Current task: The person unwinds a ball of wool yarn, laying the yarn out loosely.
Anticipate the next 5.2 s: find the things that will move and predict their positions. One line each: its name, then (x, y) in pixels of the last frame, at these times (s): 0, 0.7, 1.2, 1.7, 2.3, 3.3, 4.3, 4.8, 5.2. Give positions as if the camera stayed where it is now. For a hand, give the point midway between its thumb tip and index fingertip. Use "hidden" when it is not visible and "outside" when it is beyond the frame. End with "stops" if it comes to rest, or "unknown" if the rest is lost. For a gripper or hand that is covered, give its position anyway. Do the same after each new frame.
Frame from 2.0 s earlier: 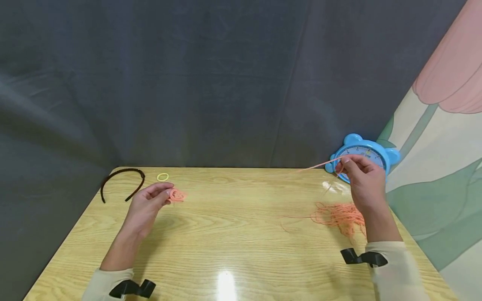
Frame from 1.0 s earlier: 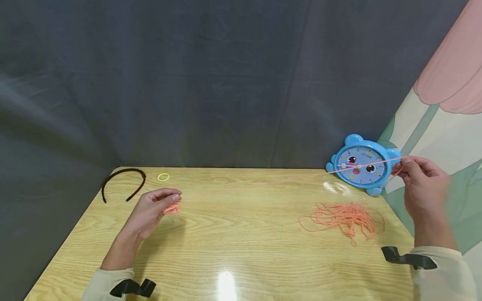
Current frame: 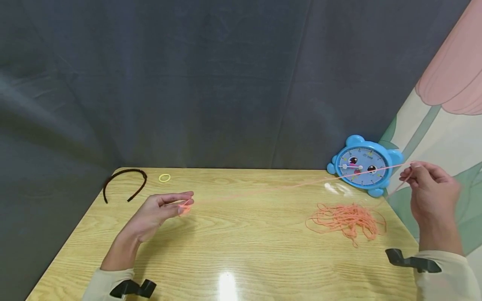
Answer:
orange wool yarn: (185, 207) (181, 206) (179, 202) (175, 201) (167, 189) (162, 190) (171, 192) (174, 193) (174, 194)
left hand: (193, 203) (189, 202) (186, 199) (181, 197) (166, 186) (163, 184) (170, 186) (174, 186) (175, 188)
right hand: (416, 163) (422, 165) (433, 166) (455, 170) (454, 181) (400, 205) (224, 190) (197, 203) (202, 203)

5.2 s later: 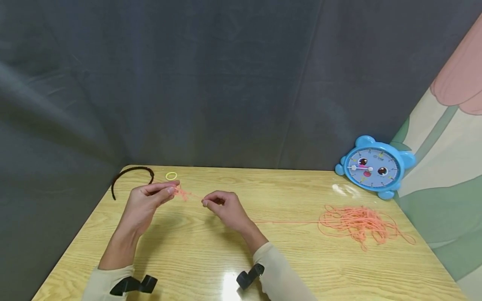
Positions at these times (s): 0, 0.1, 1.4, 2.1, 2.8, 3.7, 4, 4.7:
orange wool yarn: (181, 192) (178, 193) (179, 206) (186, 202) (188, 206) (186, 207) (191, 209) (198, 209)
left hand: (182, 186) (181, 187) (189, 200) (191, 203) (191, 203) (192, 204) (197, 207) (202, 207)
right hand: (208, 202) (215, 197) (276, 168) (302, 164) (332, 157) (400, 158) (407, 173) (358, 204)

